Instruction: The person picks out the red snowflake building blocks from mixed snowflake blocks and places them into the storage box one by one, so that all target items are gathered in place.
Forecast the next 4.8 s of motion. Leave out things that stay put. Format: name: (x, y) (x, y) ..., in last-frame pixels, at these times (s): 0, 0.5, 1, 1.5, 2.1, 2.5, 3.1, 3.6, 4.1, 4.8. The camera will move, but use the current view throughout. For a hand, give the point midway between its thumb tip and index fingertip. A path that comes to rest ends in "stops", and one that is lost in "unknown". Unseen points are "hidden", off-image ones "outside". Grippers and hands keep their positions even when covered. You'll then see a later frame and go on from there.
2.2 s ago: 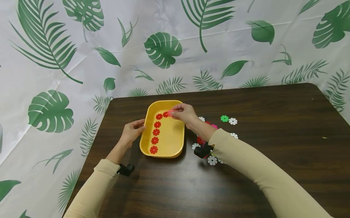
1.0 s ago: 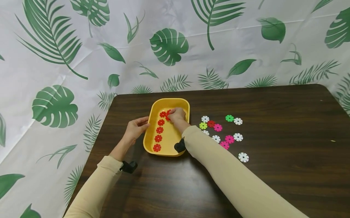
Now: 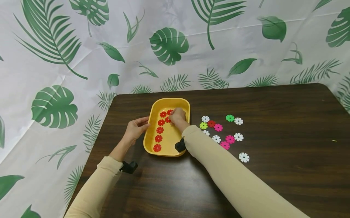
right hand: (171, 117) (169, 106) (186, 97) (206, 102) (214, 109) (215, 113) (215, 115) (213, 119) (212, 122) (213, 123)

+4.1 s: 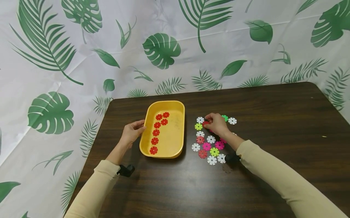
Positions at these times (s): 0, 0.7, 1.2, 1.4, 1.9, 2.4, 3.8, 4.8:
red snowflake block: (206, 124) (207, 124) (206, 123) (207, 122) (208, 121) (192, 117) (162, 127) (164, 129)
right hand: (206, 122) (207, 124) (207, 122) (208, 122) (208, 119) (194, 116) (164, 126) (165, 127)

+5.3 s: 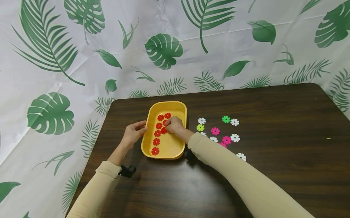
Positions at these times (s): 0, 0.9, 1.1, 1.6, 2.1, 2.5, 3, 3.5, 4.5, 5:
red snowflake block: (202, 141) (202, 141) (202, 141) (202, 141) (202, 141) (202, 141) (202, 141) (202, 141) (203, 138) (203, 132)
right hand: (167, 127) (168, 120) (177, 116) (200, 122) (204, 131) (204, 135) (203, 139) (203, 141) (205, 137) (205, 131)

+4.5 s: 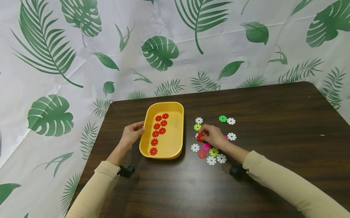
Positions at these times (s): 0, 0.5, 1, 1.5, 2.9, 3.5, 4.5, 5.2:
red snowflake block: (200, 137) (199, 132) (194, 129) (179, 127) (159, 136) (162, 139) stops
right hand: (202, 136) (201, 130) (196, 127) (182, 125) (162, 134) (162, 136) (161, 130) (188, 122)

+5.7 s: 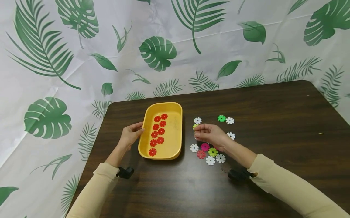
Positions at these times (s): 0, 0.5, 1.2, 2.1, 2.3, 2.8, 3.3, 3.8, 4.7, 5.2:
red snowflake block: (201, 154) (201, 154) (201, 154) (200, 154) (200, 154) (201, 152) (201, 149) (190, 138) (165, 134) (158, 138)
right hand: (197, 132) (200, 146) (200, 152) (200, 154) (200, 155) (200, 153) (201, 148) (191, 138) (166, 134) (160, 136)

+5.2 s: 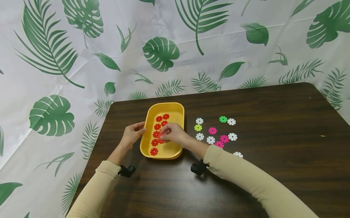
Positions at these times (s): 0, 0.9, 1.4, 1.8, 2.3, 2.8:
red snowflake block: (160, 137) (162, 147) stops
right hand: (162, 136) (162, 145) stops

